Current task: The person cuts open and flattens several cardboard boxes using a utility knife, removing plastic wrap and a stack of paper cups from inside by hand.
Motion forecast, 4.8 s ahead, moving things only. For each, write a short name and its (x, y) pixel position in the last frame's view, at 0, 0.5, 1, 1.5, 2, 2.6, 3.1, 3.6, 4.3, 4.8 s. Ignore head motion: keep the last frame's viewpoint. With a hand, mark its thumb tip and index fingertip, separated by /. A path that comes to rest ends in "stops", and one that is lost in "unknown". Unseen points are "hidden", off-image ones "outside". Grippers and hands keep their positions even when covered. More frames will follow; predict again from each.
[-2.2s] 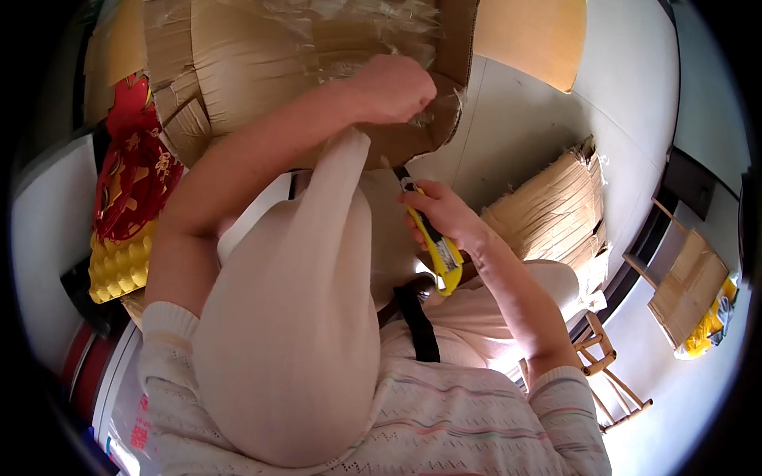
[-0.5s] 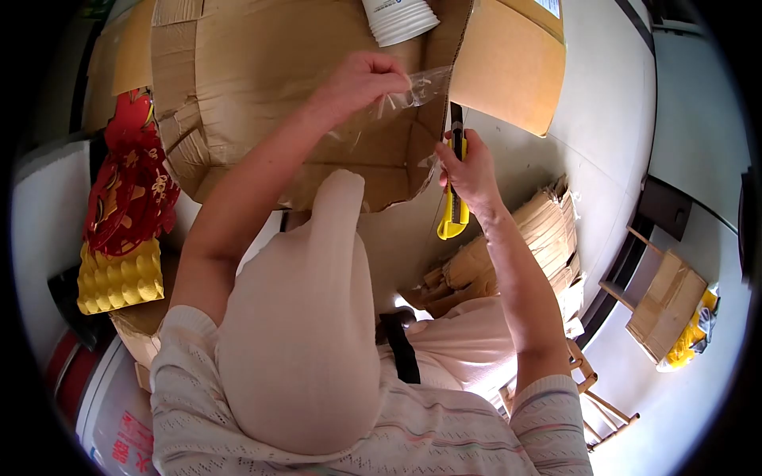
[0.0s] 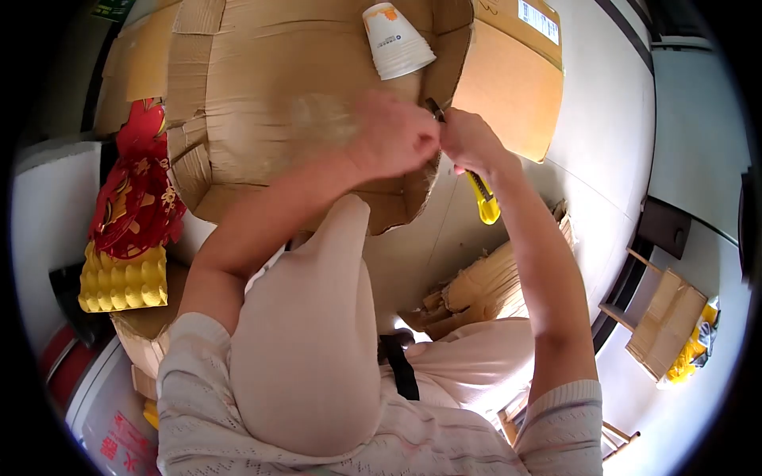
yellow utility knife: (473, 178) (477, 167) (443, 161) (455, 179) (471, 220) (444, 192) (454, 208) (504, 303) (488, 291) (460, 198)
stack of white paper cups: (396, 42) (396, 42) (396, 42) (396, 42) (396, 42) (396, 42) (396, 42) (401, 41) (375, 39) (374, 118)
crumpled clear plastic tape: (327, 121) (381, 136) (410, 135) (441, 126) (371, 127) (386, 131) stops
left hand: (429, 137)/(425, 137) (378, 98)/(398, 70) (403, 97)/(425, 72) (428, 158)/(448, 128) (352, 133)/(364, 122) (380, 129)/(363, 127) (383, 88)/(386, 81) (426, 52)/(390, 56) (384, 54)/(375, 50) (344, 126)/(398, 116)
right hand: (442, 140)/(450, 141) (452, 134)/(458, 134) (414, 131)/(423, 120) (443, 135)/(444, 133) (456, 192)/(461, 185) (418, 169)/(436, 163) (437, 183)/(448, 175) (507, 273)/(509, 265) (484, 266)/(487, 259) (442, 170)/(458, 145)

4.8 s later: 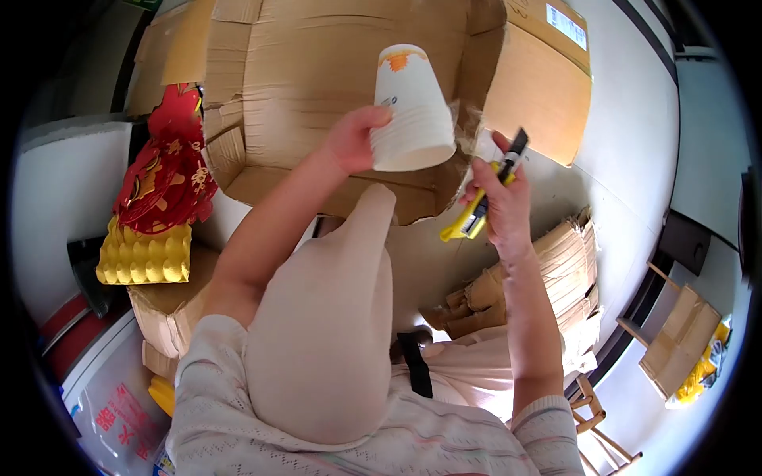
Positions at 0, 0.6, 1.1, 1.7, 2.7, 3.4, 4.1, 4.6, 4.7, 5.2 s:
yellow utility knife: (491, 190) (449, 212) (422, 240) (426, 247) (558, 387) (554, 386) (521, 327) (506, 312) (503, 310) (498, 361)
shallow cardboard box with red lettering: (345, 83) (345, 83) (345, 83) (345, 83) (348, 63) (360, 62) stops
stack of white paper cups: (411, 109) (302, 105) (240, 241) hidden hidden hidden hidden hidden hidden (266, 236)
crumpled clear plastic tape: (467, 131) (439, 167) (448, 163) stops
left hand: (384, 111)/(434, 108) (268, 112)/(316, 102) (237, 275)/(249, 270) (400, 194)/(409, 191) (406, 183)/(407, 184) (505, 388)/(531, 360) (508, 303)/(524, 290) (475, 348)/(483, 340) (467, 370)/(467, 362) (380, 409)/(371, 412)
right hand: (475, 161)/(490, 140) (433, 186)/(434, 186) (422, 248)/(425, 203) (423, 255)/(425, 208) (554, 375)/(561, 364) (543, 389)/(543, 386) (501, 313)/(503, 304) (500, 314)/(505, 303) (500, 312)/(505, 301) (494, 367)/(498, 363)

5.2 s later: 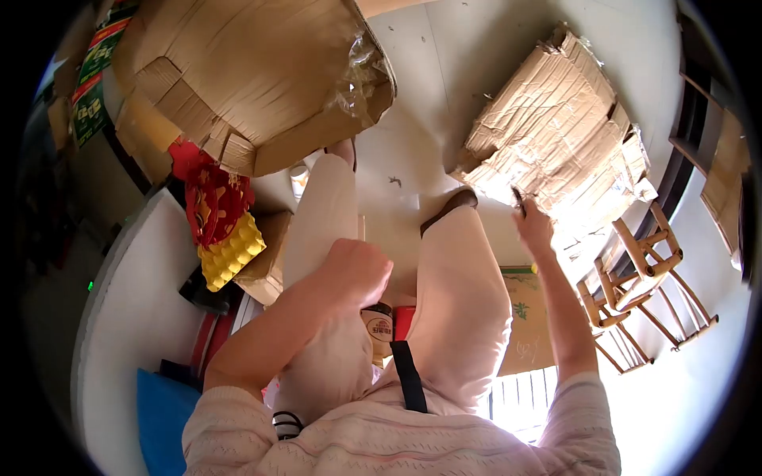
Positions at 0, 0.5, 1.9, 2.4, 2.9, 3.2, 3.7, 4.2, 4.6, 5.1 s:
yellow utility knife: (522, 207) (488, 325) hidden hidden hidden (86, 414) hidden outside outside outside
shallow cardboard box with red lettering: (250, 59) (250, 59) hidden (40, 190) (47, 212) (49, 233) (61, 332) (136, 412) (124, 375) (91, 351)
left hand: (375, 277)/(368, 281) (397, 136)/(381, 124) unknown
right hand: (517, 214)/(523, 209) (478, 329)/(478, 311) unknown

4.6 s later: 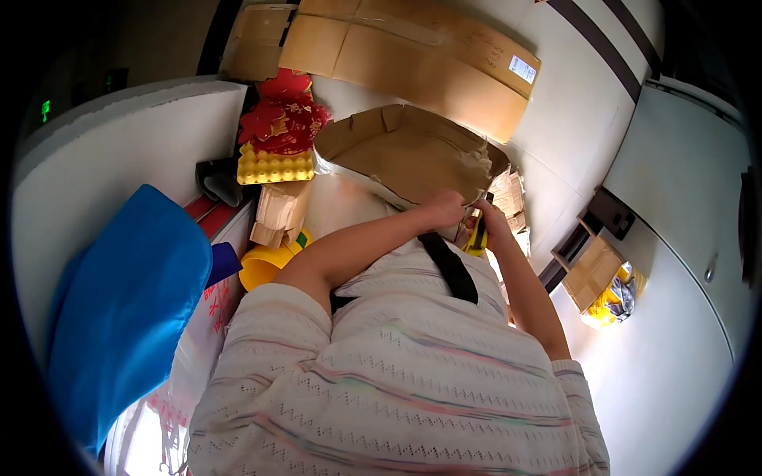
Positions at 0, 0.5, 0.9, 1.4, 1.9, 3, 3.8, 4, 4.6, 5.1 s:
yellow utility knife: (480, 230) (482, 243) (480, 240) (483, 218) (449, 198) (514, 127) (546, 191) (544, 200) (532, 225) (488, 212)
shallow cardboard box with red lettering: (407, 157) (413, 140) (421, 148) (425, 127) (444, 98) (436, 158) (441, 160) (442, 169) (428, 189) (426, 175)
crumpled clear plastic tape: (474, 163) (474, 163) (474, 163) (494, 115) hidden (476, 114) (474, 150) (471, 170) (453, 215) (462, 230)
left hand: (458, 210)/(457, 210) (447, 210)/(446, 210) (434, 221)/(433, 217) (478, 119)/(476, 113) (477, 80)/(482, 75) (477, 134)/(469, 139) (449, 149)/(442, 156) (451, 170)/(443, 176) (432, 202)/(425, 202) (442, 220)/(434, 210)
right hand: (475, 200)/(472, 206) (478, 219)/(477, 219) (477, 218)/(478, 214) (472, 213)/(486, 193) (447, 205)/(454, 173) (504, 87)/(498, 89) (536, 169)/(533, 172) (531, 187)/(530, 187) (517, 221)/(516, 221) (475, 223)/(478, 217)

